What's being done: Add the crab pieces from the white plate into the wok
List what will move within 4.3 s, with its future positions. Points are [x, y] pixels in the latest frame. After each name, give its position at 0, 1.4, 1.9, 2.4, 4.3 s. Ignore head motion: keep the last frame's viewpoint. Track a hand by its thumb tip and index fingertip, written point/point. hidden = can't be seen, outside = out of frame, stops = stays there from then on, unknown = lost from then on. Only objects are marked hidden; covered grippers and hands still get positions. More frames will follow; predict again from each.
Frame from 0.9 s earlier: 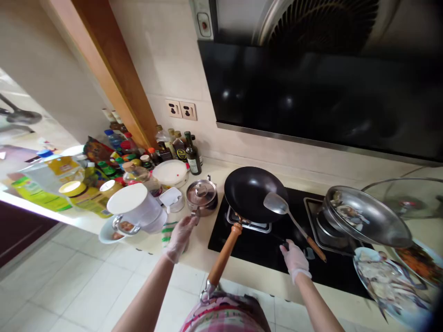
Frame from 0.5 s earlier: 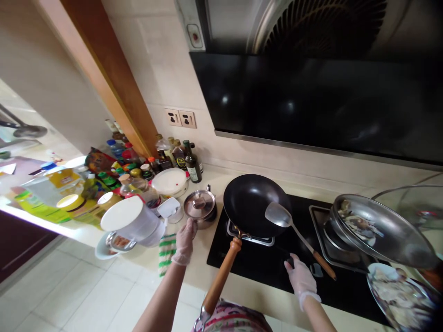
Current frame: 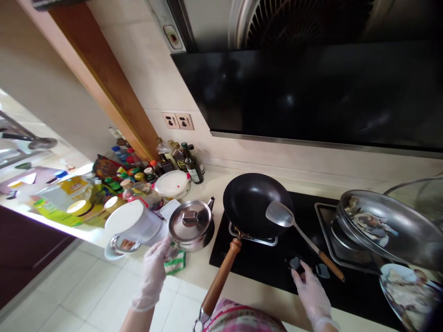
small lidded steel oil pot: [191, 225] [204, 228] [205, 227] [207, 227] [202, 226]
left hand: [173, 236]/[169, 248] [188, 216]/[182, 222] [194, 216]/[186, 218] [198, 218]/[190, 216] [182, 229]/[173, 240]
right hand: [296, 267]/[299, 262] [285, 309]/[279, 295] stops

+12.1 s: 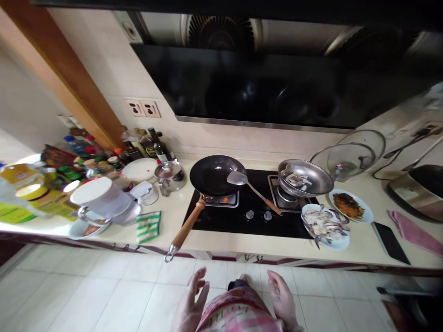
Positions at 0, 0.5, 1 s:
right hand: [269, 278]/[267, 275] [258, 303]/[256, 300] [281, 250]/[279, 244]

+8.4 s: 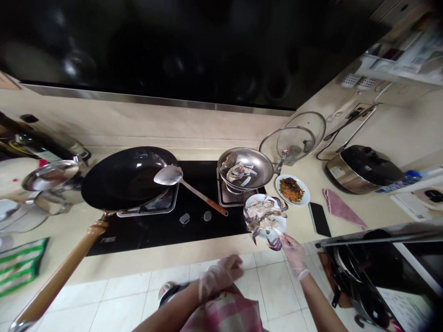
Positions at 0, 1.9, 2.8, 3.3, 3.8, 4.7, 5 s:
metal spatula with wooden handle: [192, 189] [192, 189] [192, 189] [192, 189] [192, 189] [198, 191] [197, 198]
white plate of crab pieces: [266, 219] outside [34, 272] [42, 257] [45, 255] stops
left hand: [243, 271]/[241, 265] outside outside/[15, 292] unknown
right hand: [281, 235]/[278, 238] [71, 326]/[99, 318] [52, 297]/[43, 309] [35, 290]/[42, 296] [103, 284]/[105, 295] [216, 214]/[220, 211] [208, 237]/[217, 235]

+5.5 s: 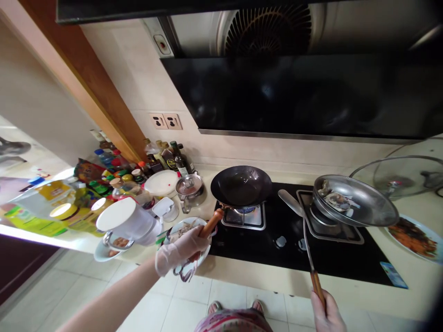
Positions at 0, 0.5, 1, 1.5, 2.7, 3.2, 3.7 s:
metal spatula with wooden handle: [305, 232] [302, 226] [315, 219] [299, 212] [286, 214] stops
right hand: [311, 291]/[313, 292] [304, 279]/[305, 278] [303, 260]/[302, 265] [324, 242]/[325, 244] [301, 285]/[299, 284] [204, 285]/[208, 287] [194, 265]/[195, 274]

